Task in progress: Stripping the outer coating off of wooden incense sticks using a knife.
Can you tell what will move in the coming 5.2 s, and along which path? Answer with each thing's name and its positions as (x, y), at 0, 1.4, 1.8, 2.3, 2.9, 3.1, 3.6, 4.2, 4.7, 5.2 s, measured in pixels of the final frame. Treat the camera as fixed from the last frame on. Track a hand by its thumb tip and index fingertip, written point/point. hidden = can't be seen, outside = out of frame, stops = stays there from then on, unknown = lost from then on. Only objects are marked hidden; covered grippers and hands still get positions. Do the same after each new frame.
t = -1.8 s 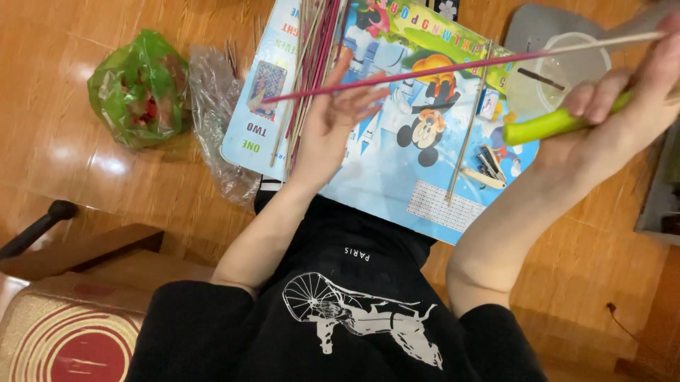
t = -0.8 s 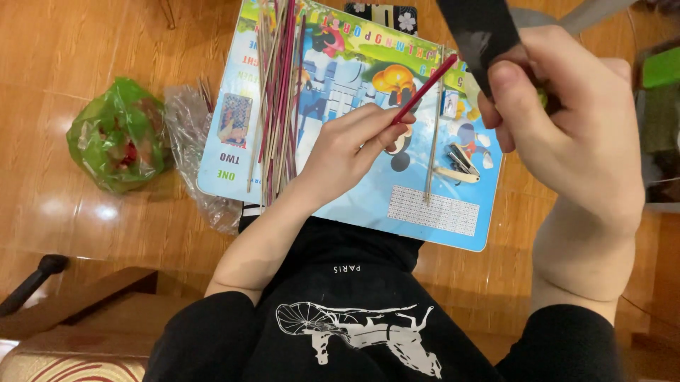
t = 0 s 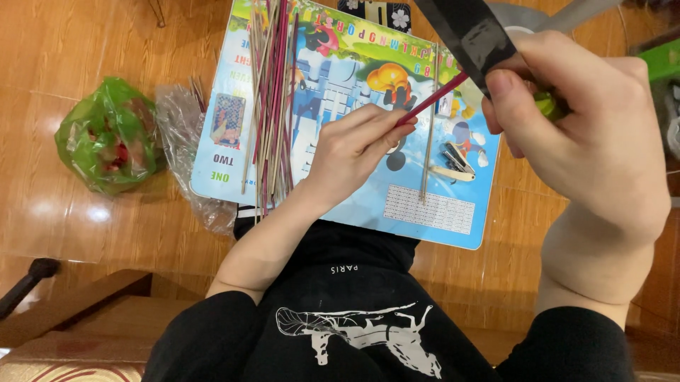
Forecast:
knife with green handle: (494, 58) (479, 65) (476, 66) (474, 71) (473, 74) (470, 76) (460, 70) (458, 37) (429, 52) (445, 32)
red incense stick: (425, 104) (419, 111) (420, 112) (420, 113) (419, 118) (419, 119) (417, 115) (421, 96) (413, 96) (409, 91)
left hand: (408, 132)/(407, 111) (399, 135)/(404, 113) (403, 136)/(405, 112) (398, 137)/(404, 113) (395, 139)/(402, 116) (394, 139)/(401, 117) (394, 138)/(402, 118) (393, 119)/(407, 101) (399, 117)/(406, 107) (360, 140)/(371, 127)
right hand: (498, 77)/(489, 58) (488, 93)/(495, 87) (490, 92)/(492, 82) (485, 95)/(492, 91) (486, 100)/(490, 97) (486, 100)/(489, 97) (480, 104)/(479, 69) (485, 70)/(472, 12) (468, 73)/(459, 23) (474, 63)/(468, 19)

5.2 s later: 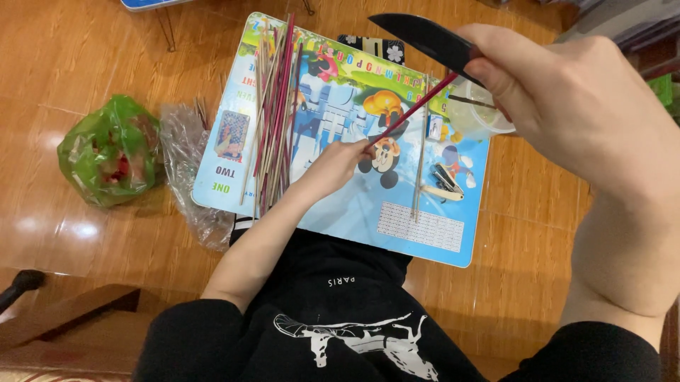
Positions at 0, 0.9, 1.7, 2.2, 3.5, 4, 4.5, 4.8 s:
knife with green handle: (446, 48) (476, 33) (437, 43) (450, 40) (420, 94) (373, 100) (344, 30) (371, 76)
red incense stick: (409, 112) (418, 108) (374, 113) (392, 109) (418, 93) (377, 106) (334, 199) (214, 150)
left hand: (364, 155)/(374, 144) (357, 156)/(370, 150) (360, 156)/(370, 156) (361, 152)/(373, 150) (342, 111)/(341, 91) (379, 126)/(390, 107) (323, 272)/(321, 274) (121, 175)/(129, 170)
right hand: (470, 73)/(464, 38) (490, 66)/(473, 17) (471, 68)/(453, 15) (476, 71)/(469, 21) (411, 125)/(413, 106) (367, 130)/(369, 134) (351, 55)/(355, 58) (365, 102)/(366, 114)

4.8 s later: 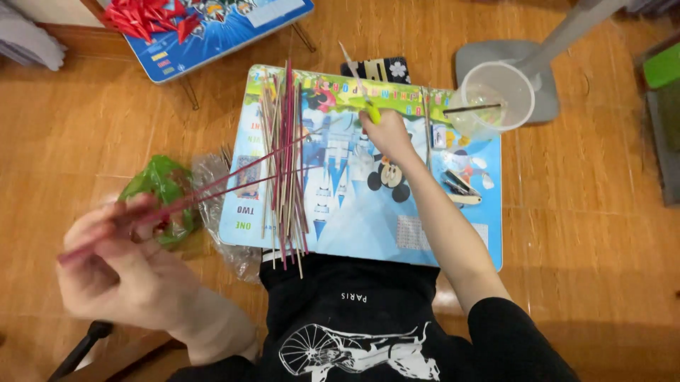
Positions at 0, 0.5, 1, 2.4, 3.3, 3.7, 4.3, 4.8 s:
knife with green handle: (363, 93) (471, 200) (471, 180) (495, 165) (470, 193) (417, 202) (477, 107) (512, 93)
red incense stick: (207, 191) (384, 162) (404, 157) (441, 152) hidden hidden hidden hidden
brown incense stick: hidden hidden hidden hidden hidden (265, 150) (385, 121) (406, 144)
thin pale stick strips: (427, 138) (427, 138) (427, 138) (447, 141) (416, 153) stops
cream and metal stapler: (462, 190) (462, 190) (462, 190) (481, 158) (459, 176) stops
left hand: (132, 225)/(141, 220) (368, 82)/(368, 84) (404, 175)/(402, 161) (435, 212)/(438, 197) (267, 151)/(255, 140) (258, 142)/(256, 140) (342, 180)/(347, 172) (366, 179)/(372, 166)
right hand: (362, 118)/(366, 129) (442, 208)/(432, 204) (460, 191)/(473, 181) (496, 199)/(470, 203) (446, 206)/(443, 213) (396, 218)/(398, 232) (448, 123)/(435, 143) (446, 114)/(446, 112)

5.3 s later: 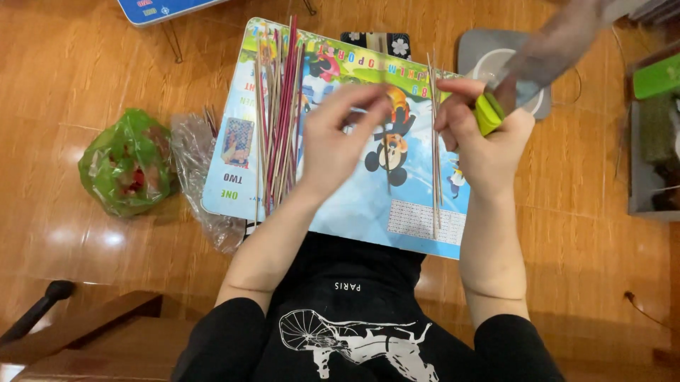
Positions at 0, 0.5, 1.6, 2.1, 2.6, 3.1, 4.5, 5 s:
knife with green handle: (515, 85) (519, 112) (543, 78) (500, 80) (498, 80) (490, 81) (489, 46) (502, 50)
brown incense stick: (385, 111) (385, 114) (427, 106) (445, 109) (448, 111) (450, 112) (445, 105) (452, 104)
left hand: (380, 106)/(381, 87) (305, 73)/(308, 71) (419, 125)/(426, 100) (427, 132)/(437, 103) (427, 134)/(439, 106) (419, 131)/(439, 104) (413, 144)/(408, 142) (417, 138)/(412, 139)
right hand: (455, 103)/(450, 93) (457, 149)/(446, 134) (523, 89)/(521, 41) (502, 111)/(491, 122) (506, 113)/(496, 126) (511, 117)/(512, 112) (522, 84)/(538, 97) (536, 86)/(530, 72)

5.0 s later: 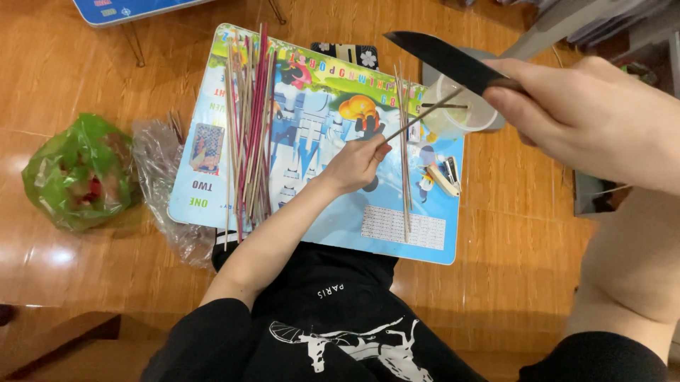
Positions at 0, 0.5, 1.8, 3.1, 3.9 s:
knife with green handle: (462, 68) (469, 69) (477, 68) (454, 67) (443, 60)
left hand: (388, 150)/(383, 150) (387, 150)/(386, 149) (397, 149)/(390, 150) (387, 140)/(387, 137) (391, 147)/(387, 146)
right hand: (493, 98)/(486, 87) (496, 103)/(475, 73) (508, 103)/(489, 78) (496, 97)/(480, 77) (489, 98)/(467, 41)

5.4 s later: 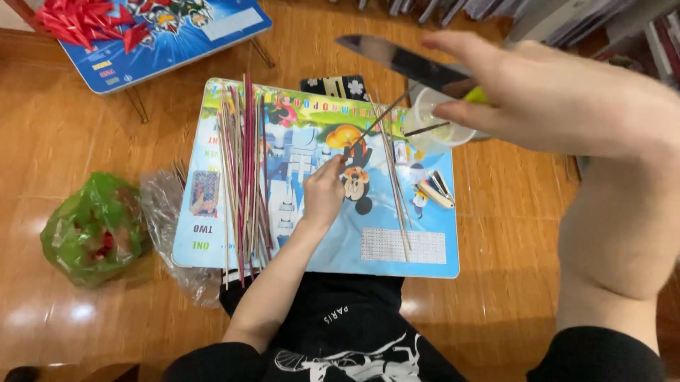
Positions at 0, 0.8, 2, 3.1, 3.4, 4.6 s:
knife with green handle: (427, 72) (411, 68) (414, 50) (441, 56) (399, 89) (337, 123)
brown incense stick: (375, 123) (375, 122) (368, 97) (383, 106) (381, 111) hidden
right hand: (436, 104)/(428, 37) (430, 103)/(422, 51) (438, 85)/(423, 20) (434, 84)/(412, 23) (410, 119)/(404, 60) (340, 139)/(354, 94)

